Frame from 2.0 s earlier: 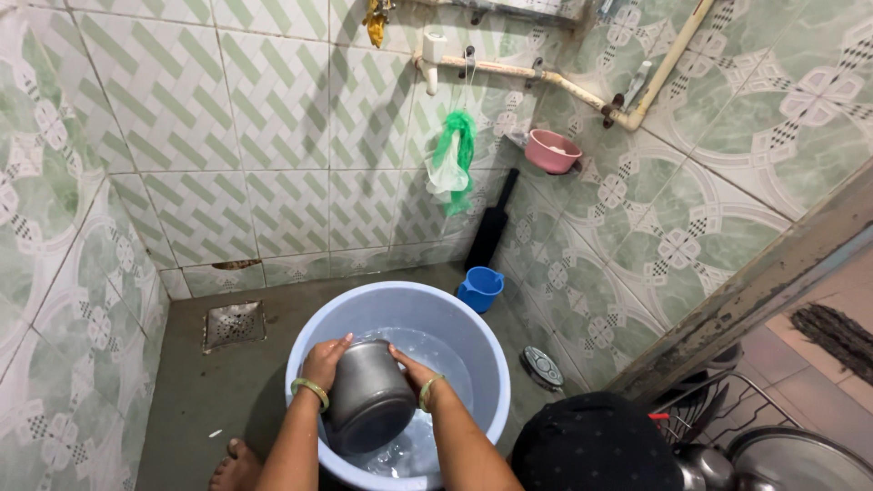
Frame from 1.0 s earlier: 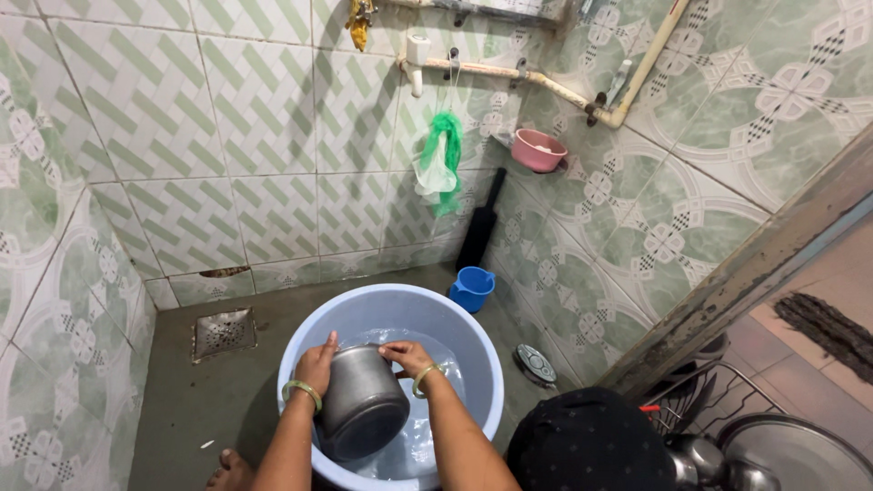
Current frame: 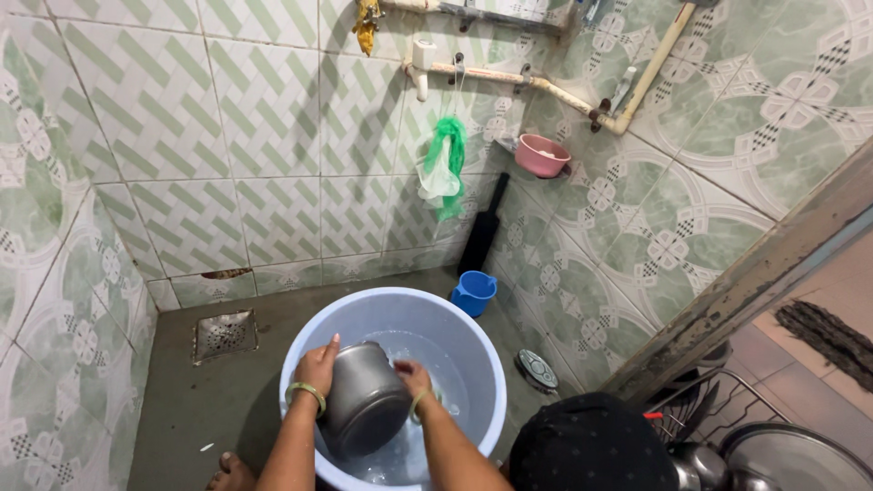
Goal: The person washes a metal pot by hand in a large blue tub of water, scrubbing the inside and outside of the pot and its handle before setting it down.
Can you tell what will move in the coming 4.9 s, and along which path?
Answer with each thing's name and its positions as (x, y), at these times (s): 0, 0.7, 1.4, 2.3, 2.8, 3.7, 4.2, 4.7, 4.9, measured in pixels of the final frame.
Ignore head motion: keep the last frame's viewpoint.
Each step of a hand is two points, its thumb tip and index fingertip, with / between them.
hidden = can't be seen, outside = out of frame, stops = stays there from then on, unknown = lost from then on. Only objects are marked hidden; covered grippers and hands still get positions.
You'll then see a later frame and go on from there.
gray metal pot with black handle: (364, 398) (365, 391) (361, 398) (364, 395) (368, 394) (361, 361) stops
left hand: (338, 338)/(337, 359) (335, 340)/(332, 349) (348, 343)/(342, 348) (343, 340)/(345, 352) (346, 344)/(340, 353) (325, 330)/(323, 344) stops
right hand: (385, 364)/(387, 362) (386, 324)/(380, 333) (361, 347)/(366, 350) (348, 347)/(373, 338) (397, 367)/(391, 384) (391, 303)/(382, 313) (373, 309)/(379, 298) (404, 332)/(406, 322) (409, 341)/(398, 342)

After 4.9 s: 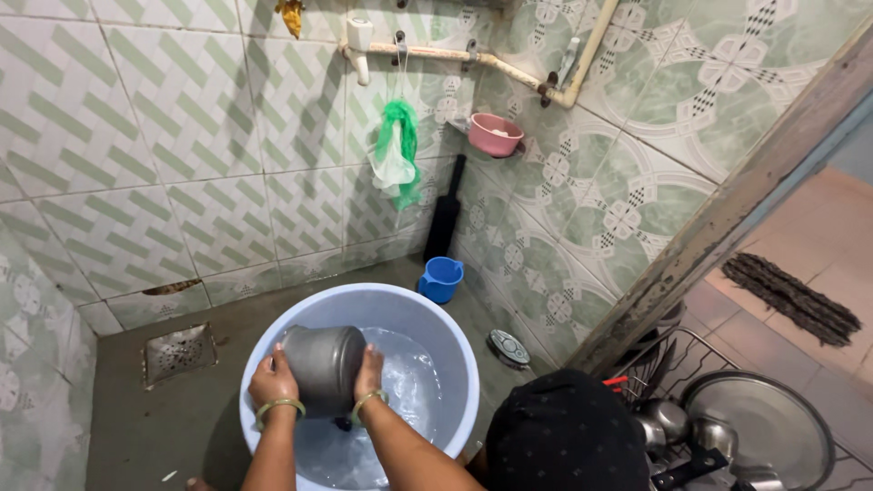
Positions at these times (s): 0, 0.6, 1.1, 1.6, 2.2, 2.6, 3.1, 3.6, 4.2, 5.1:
right hand: (377, 342)/(366, 344) (375, 332)/(379, 330) (350, 318)/(362, 305) (368, 332)/(372, 334) (366, 325)/(367, 324) (414, 369)/(402, 369) (360, 303)/(358, 314) (404, 344)/(395, 347) (375, 301)/(370, 310) (419, 385)/(421, 376)

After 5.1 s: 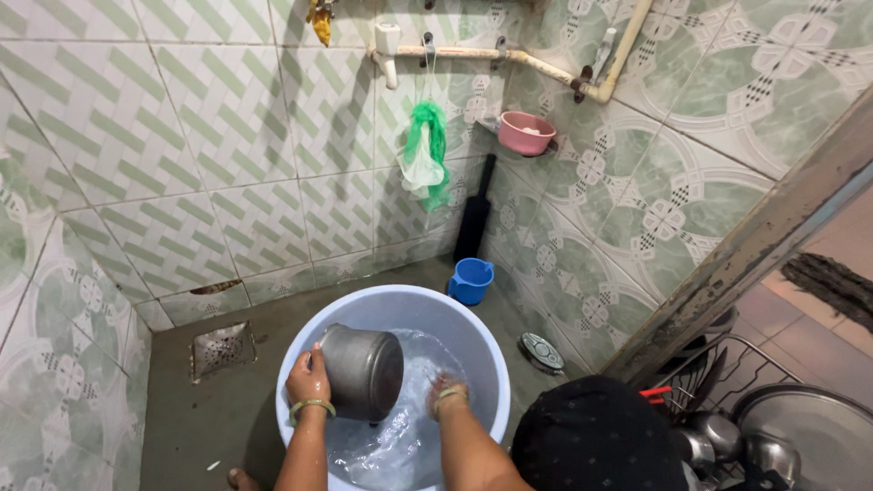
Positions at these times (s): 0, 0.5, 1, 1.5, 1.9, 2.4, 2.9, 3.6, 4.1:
gray metal pot with black handle: (360, 372) (355, 371) (356, 370) (358, 371) (360, 369) (354, 365) (365, 379) (376, 382) (364, 375)
left hand: (317, 345)/(314, 358) (311, 345)/(308, 352) (312, 346)/(312, 359) (313, 345)/(313, 357) (315, 345)/(313, 355) (309, 343)/(314, 345) (333, 345)/(338, 349) (344, 346)/(337, 353) (321, 341)/(315, 348)
right hand: (443, 384)/(446, 375) (378, 306)/(370, 326) (411, 310)/(404, 314) (435, 372)/(427, 375) (398, 307)/(388, 315) (331, 360)/(340, 344) (357, 343)/(368, 324) (420, 358)/(412, 369) (422, 318)/(416, 316)

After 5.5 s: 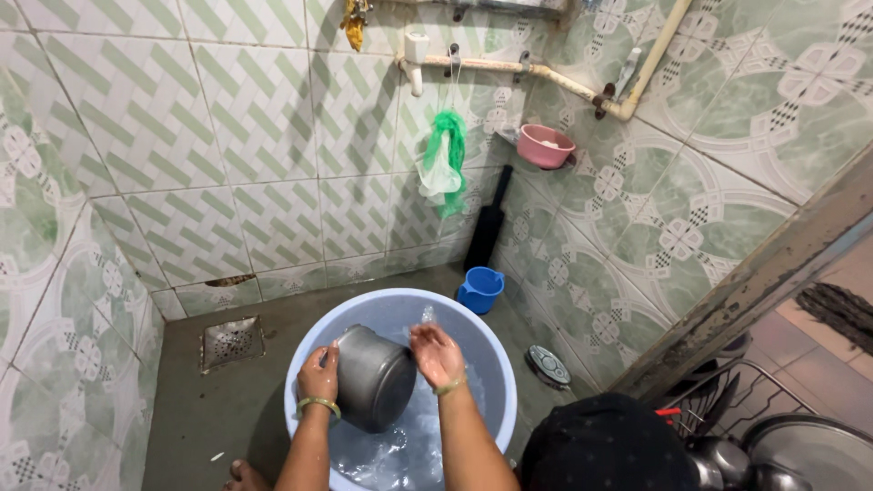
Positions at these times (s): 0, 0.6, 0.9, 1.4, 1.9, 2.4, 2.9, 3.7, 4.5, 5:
gray metal pot with black handle: (372, 378) (373, 379) (374, 378) (390, 375) (396, 379) (379, 369) (382, 398) (369, 374) stops
left hand: (336, 342)/(328, 348) (337, 346)/(329, 352) (336, 346)/(330, 352) (373, 348)/(371, 331) (384, 341)/(382, 314) (347, 340)/(353, 328) (370, 359)/(377, 345) (327, 348)/(329, 341) stops
right hand: (435, 325)/(428, 326) (438, 333)/(432, 335) (448, 373)/(443, 372) (390, 317)/(380, 331) (399, 330)/(409, 337) (355, 360)/(367, 332) (397, 342)/(405, 347) (452, 384)/(441, 386) (411, 301)/(402, 311) (450, 384)/(442, 381)

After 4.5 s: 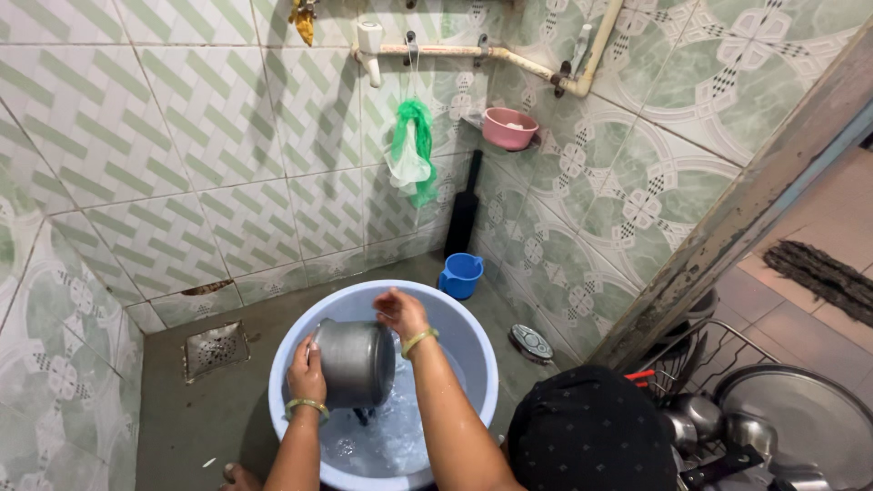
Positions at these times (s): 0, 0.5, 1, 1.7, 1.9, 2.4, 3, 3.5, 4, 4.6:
right hand: (388, 290)/(380, 301) (436, 368)/(428, 366) (356, 305)/(348, 319) (362, 312)/(368, 304) (391, 338)/(382, 346) (363, 309)/(374, 300) (390, 328)/(388, 330) (372, 304)/(377, 306) (388, 333)/(384, 339) (383, 314)/(383, 315)

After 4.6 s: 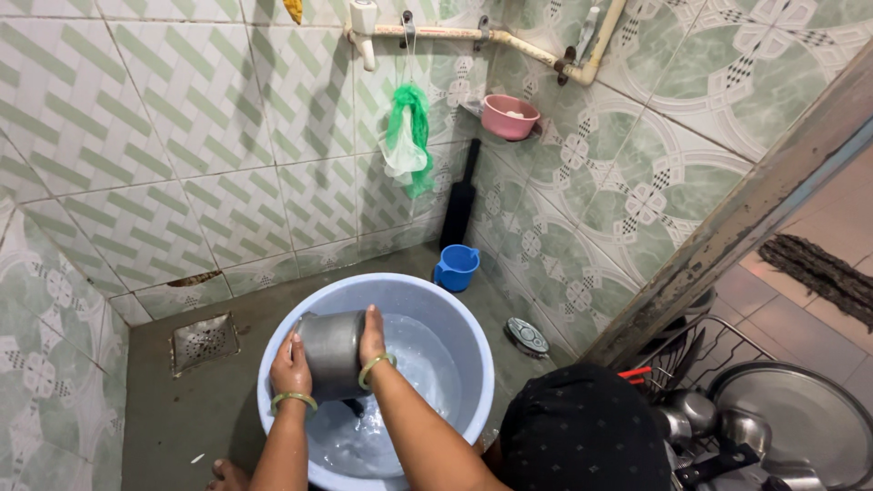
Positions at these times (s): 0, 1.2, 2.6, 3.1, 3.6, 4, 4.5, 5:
gray metal pot with black handle: (333, 355) (338, 354) (337, 355) (342, 356) (343, 357) (340, 357) (350, 369) (362, 372)
left hand: (296, 335)/(293, 327) (294, 337)/(291, 327) (294, 336)/(291, 329) (301, 336)/(297, 330) (299, 337)/(295, 327) (301, 338)/(297, 330) (319, 339)/(322, 332) (336, 341)/(335, 333)
right hand: (375, 308)/(374, 308) (371, 325)/(371, 327) (372, 340)/(372, 339) (407, 350)/(405, 354) (405, 310)/(399, 311) (346, 303)/(337, 315) (342, 326)/(360, 320) (391, 319)/(385, 331)

